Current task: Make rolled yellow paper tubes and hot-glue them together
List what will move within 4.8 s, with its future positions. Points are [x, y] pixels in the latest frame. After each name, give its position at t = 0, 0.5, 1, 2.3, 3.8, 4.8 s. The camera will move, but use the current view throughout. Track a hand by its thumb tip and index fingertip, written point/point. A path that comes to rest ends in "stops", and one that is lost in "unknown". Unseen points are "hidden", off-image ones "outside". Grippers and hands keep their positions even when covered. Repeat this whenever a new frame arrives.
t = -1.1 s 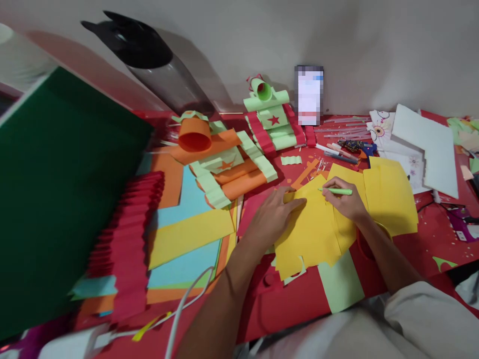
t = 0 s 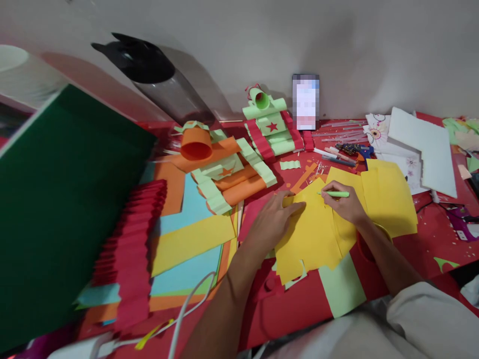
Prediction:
light green pen: [337, 193] [340, 196] [347, 191] [335, 201] [347, 181] hidden
yellow paper sheet: [309, 226] [309, 226] [309, 226] [309, 226] [314, 223] [328, 206]
left hand: [288, 211]/[302, 205] [289, 206]/[298, 196] [293, 202]/[299, 194] [313, 214]/[304, 205] [296, 211]/[296, 203] [295, 198]/[293, 181]
right hand: [322, 194]/[323, 196] [334, 191]/[327, 186] [336, 187]/[332, 186] [323, 204]/[324, 204] [321, 208]/[316, 196] [336, 195]/[333, 182]

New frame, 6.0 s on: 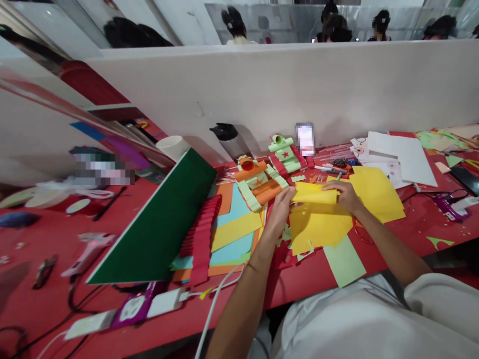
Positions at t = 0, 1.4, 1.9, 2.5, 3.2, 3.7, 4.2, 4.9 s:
yellow paper sheet: [315, 195] [325, 188] [325, 192] [322, 193] [322, 193] [318, 193] [314, 191] [314, 189]
left hand: [296, 188]/[299, 191] [297, 189]/[299, 188] [305, 194]/[304, 194] [303, 193]/[302, 200] [302, 195]/[302, 200] [305, 199]/[306, 200] [306, 200]/[304, 198] [300, 194]/[298, 193]
right hand: [324, 195]/[322, 193] [330, 186]/[336, 180] [331, 189]/[337, 184] [329, 193]/[335, 185] [331, 190]/[336, 183] [329, 189]/[330, 183] [329, 187]/[329, 184] [331, 184]/[329, 180]

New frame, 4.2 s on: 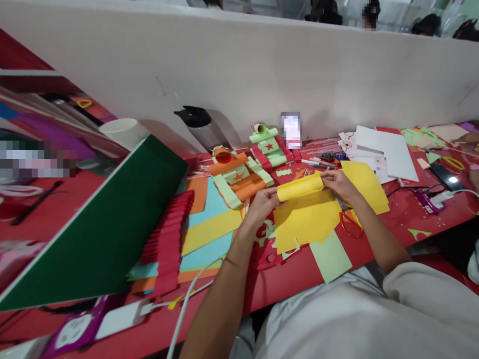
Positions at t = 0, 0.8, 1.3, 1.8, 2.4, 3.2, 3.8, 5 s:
blue hot glue gun: [334, 157] [334, 157] [334, 157] [334, 157] [336, 142] [340, 114] [364, 109] [323, 177]
right hand: [316, 182]/[316, 179] [319, 179]/[317, 175] [331, 168]/[330, 163] [339, 161]/[346, 163] unknown

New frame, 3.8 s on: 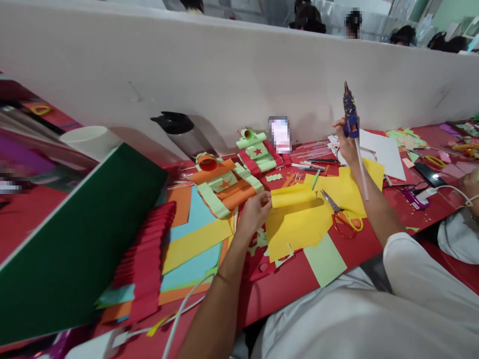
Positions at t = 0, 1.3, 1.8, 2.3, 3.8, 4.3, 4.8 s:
blue hot glue gun: [350, 113] [311, 179] [299, 188] [297, 188] [303, 187] stops
right hand: [339, 123]/[335, 121] [310, 185]/[315, 185] [301, 196]/[313, 195] [299, 195]/[313, 195] [304, 191]/[320, 190] [306, 192]/[318, 192] [307, 191]/[322, 189]

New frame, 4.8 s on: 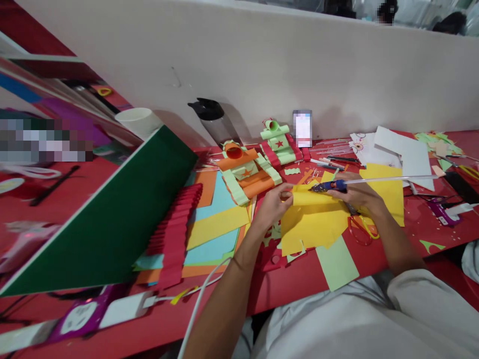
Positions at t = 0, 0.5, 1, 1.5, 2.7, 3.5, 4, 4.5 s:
blue hot glue gun: [331, 186] [338, 184] [345, 181] [346, 180] [331, 184] [337, 183] [340, 182] [325, 186]
right hand: [326, 190]/[341, 190] [335, 188]/[343, 188] [343, 183]/[351, 186] [343, 181]/[352, 186] [327, 187]/[339, 190] [334, 185]/[343, 188] [338, 184]/[345, 188] [321, 190]/[333, 191]

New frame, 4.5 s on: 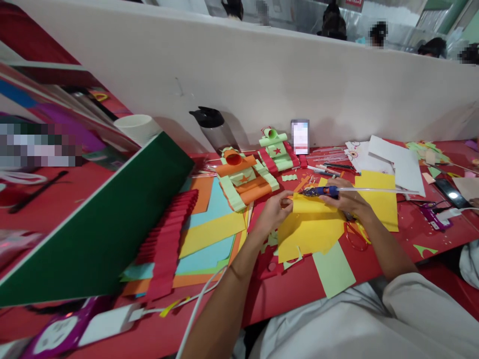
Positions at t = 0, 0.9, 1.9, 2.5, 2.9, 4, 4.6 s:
yellow paper sheet: [314, 204] [311, 201] [308, 199] [310, 202] [309, 196] [300, 189] [303, 191]
blue hot glue gun: [322, 192] [329, 190] [340, 187] [329, 189] [344, 179] [335, 163] [331, 166]
left hand: [294, 207]/[298, 198] [293, 205]/[294, 195] [289, 203]/[292, 194] [292, 205]/[295, 196] [292, 203]/[292, 194] [287, 197]/[282, 188] [290, 199]/[286, 191]
right hand: [317, 196]/[329, 197] [327, 193]/[336, 195] [337, 189]/[343, 193] [327, 192]/[335, 196] [346, 181]/[345, 191] [339, 172]/[338, 167] [334, 174]/[337, 167]

